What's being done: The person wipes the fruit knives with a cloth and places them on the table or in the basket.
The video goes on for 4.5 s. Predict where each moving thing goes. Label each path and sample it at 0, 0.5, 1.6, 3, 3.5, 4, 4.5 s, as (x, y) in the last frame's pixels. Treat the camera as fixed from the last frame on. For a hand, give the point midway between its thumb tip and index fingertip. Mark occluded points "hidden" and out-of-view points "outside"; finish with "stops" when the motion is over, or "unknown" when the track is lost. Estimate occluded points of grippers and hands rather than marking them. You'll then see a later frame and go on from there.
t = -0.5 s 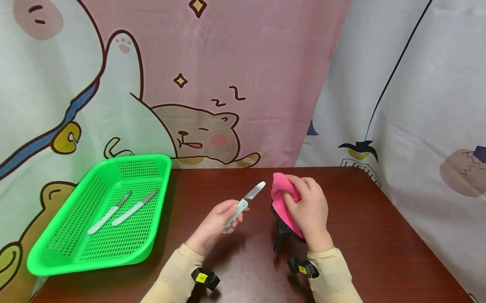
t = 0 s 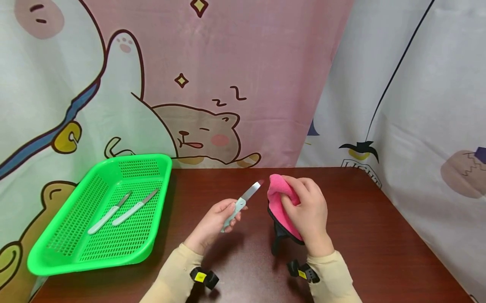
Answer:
pink cloth with black edge: (282, 210) (268, 215) (265, 217) (281, 210) (268, 216) (258, 222) (262, 221)
right hand: (290, 186) (271, 195) (268, 196) (287, 186) (272, 193) (259, 202) (263, 199)

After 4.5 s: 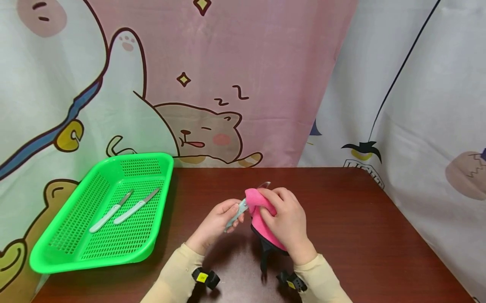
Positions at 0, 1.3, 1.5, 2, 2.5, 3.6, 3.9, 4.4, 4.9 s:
fruit knife with pale blue handle: (243, 206) (239, 202) (238, 201) (229, 193) (225, 188) (238, 196) (261, 189) (245, 201) (248, 203)
pink cloth with black edge: (264, 221) (289, 208) (289, 209) (287, 209) (287, 209) (260, 222) (258, 222) (263, 219) (279, 211)
left hand: (249, 209) (245, 206) (242, 204) (233, 198) (229, 192) (240, 197) (245, 203) stops
right hand: (265, 199) (297, 184) (297, 184) (295, 185) (295, 185) (264, 200) (261, 202) (269, 196) (286, 188)

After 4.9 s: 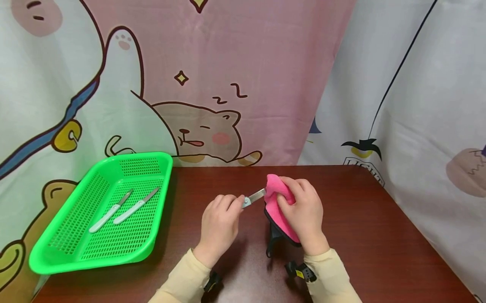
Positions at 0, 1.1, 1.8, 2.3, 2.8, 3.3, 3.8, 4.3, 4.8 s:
fruit knife with pale blue handle: (247, 202) (240, 197) (259, 188) (242, 203) (246, 202) (247, 202) (243, 200) (239, 198) (237, 197)
pink cloth with black edge: (279, 210) (283, 208) (258, 223) (262, 221) (273, 215) (281, 211) (288, 207) (291, 206) (270, 216)
left hand: (248, 202) (241, 197) (243, 204) (247, 204) (247, 203) (248, 203) (244, 201) (241, 198) (239, 197)
right hand: (285, 187) (291, 185) (260, 202) (264, 199) (278, 191) (286, 187) (297, 184) (301, 182) (274, 193)

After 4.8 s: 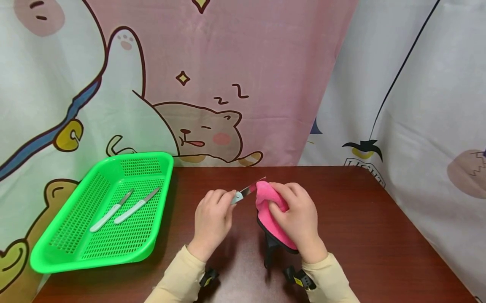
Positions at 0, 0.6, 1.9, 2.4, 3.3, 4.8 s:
fruit knife with pale blue handle: (238, 197) (261, 188) (246, 202) (246, 201) (228, 198) (140, 172)
pink cloth with black edge: (271, 216) (259, 224) (278, 212) (285, 209) stops
left hand: (240, 197) (244, 204) (248, 202) (247, 202) (230, 202) (143, 174)
right hand: (275, 194) (261, 202) (285, 189) (293, 186) (294, 185) (297, 184)

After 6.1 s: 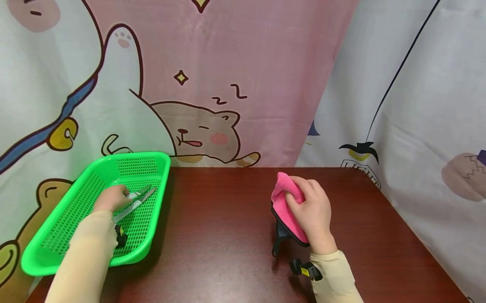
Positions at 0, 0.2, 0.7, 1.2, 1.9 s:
pink cloth with black edge: (286, 210) (285, 209) (286, 210) (283, 211) (267, 214)
left hand: (132, 199) (133, 200) (131, 197) (133, 194) (145, 175)
right hand: (294, 186) (294, 186) (294, 186) (290, 188) (268, 199)

